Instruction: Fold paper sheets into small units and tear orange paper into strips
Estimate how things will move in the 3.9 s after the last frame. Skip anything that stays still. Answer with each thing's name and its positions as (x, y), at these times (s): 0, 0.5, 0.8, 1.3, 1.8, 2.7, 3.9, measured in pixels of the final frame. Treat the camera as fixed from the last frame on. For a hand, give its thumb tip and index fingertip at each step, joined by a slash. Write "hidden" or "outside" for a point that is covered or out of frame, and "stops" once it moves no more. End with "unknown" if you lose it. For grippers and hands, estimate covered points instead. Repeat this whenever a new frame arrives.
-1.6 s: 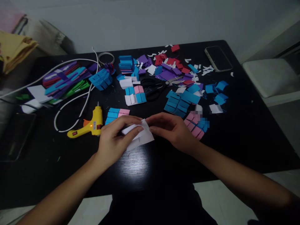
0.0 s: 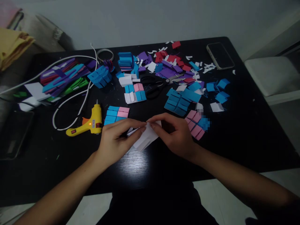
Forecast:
left hand: (143, 128)/(147, 126) (141, 128)/(143, 130) (141, 130)/(145, 130) (145, 134)/(146, 132) (143, 129)/(143, 128) stops
right hand: (150, 125)/(148, 123) (153, 121)/(148, 120) (148, 128)/(149, 120) (148, 128)/(149, 121) (145, 138)/(143, 123) (148, 132)/(149, 130) (144, 143)/(144, 123)

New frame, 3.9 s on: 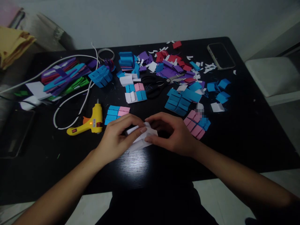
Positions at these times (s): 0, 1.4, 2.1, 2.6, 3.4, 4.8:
right hand: (144, 143)/(145, 123) (148, 140)/(149, 133) (149, 141)/(145, 128) (148, 142)/(146, 127) (148, 142)/(148, 124) (147, 142)/(145, 126)

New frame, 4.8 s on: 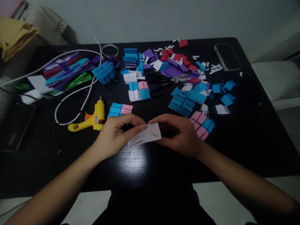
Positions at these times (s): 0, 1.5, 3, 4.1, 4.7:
white folded paper: (144, 134) (146, 141) (145, 139) (147, 137) (144, 137)
left hand: (146, 126)/(146, 127) (147, 132)/(148, 133) (147, 131)/(149, 129) (142, 132)/(147, 129) (143, 129)/(142, 125)
right hand: (150, 142)/(149, 125) (151, 136)/(147, 128) (150, 136)/(150, 126) (152, 133)/(149, 127) (152, 137)/(149, 128)

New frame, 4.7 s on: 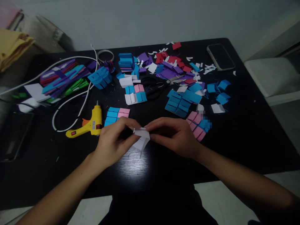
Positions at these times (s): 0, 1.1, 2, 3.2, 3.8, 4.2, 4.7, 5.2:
left hand: (140, 132)/(139, 129) (142, 132)/(140, 127) (145, 131)/(144, 122) (146, 135)/(145, 130) (138, 135)/(143, 132) (142, 139)/(146, 133) (145, 142)/(148, 134) (142, 131)/(144, 120)
right hand: (149, 140)/(145, 131) (148, 133)/(145, 130) (147, 132)/(145, 125) (145, 136)/(149, 131) (146, 137)/(149, 130) (147, 137)/(148, 132) (146, 140)/(149, 133) (144, 145)/(147, 126)

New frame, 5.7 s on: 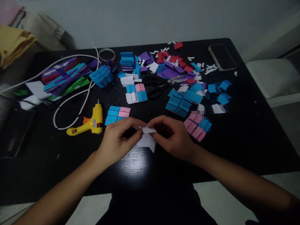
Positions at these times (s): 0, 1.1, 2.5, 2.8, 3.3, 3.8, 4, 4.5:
white folded paper: (146, 138) (150, 135) (152, 135) (152, 136) (150, 135) (152, 134) stops
left hand: (142, 129)/(145, 127) (141, 133)/(146, 130) (144, 132)/(146, 121) (146, 132)/(146, 121) (142, 129)/(144, 126) (145, 131)/(146, 121) (142, 130)/(148, 120) (146, 132)/(149, 123)
right hand: (150, 134)/(149, 128) (148, 129)/(147, 126) (148, 127)/(149, 122) (148, 129)/(149, 123) (148, 131)/(148, 124) (149, 126)/(150, 120) (149, 125)/(151, 119) (150, 127)/(153, 122)

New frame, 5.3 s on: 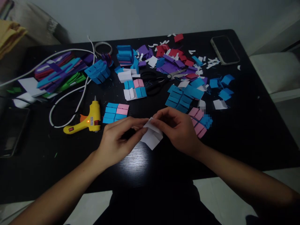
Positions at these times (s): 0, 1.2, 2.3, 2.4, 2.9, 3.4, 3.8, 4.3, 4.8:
left hand: (145, 130)/(150, 122) (142, 127)/(146, 121) (146, 128)/(148, 124) (145, 127)/(147, 122) (146, 129)/(147, 122) (144, 127)/(145, 120) (142, 125)/(141, 123) stops
right hand: (149, 122)/(154, 121) (146, 136)/(149, 115) (148, 130)/(149, 119) (150, 128)/(151, 120) (149, 129)/(150, 121) (151, 128)/(150, 124) (154, 124)/(150, 123) (147, 124)/(148, 121) (146, 127)/(148, 121)

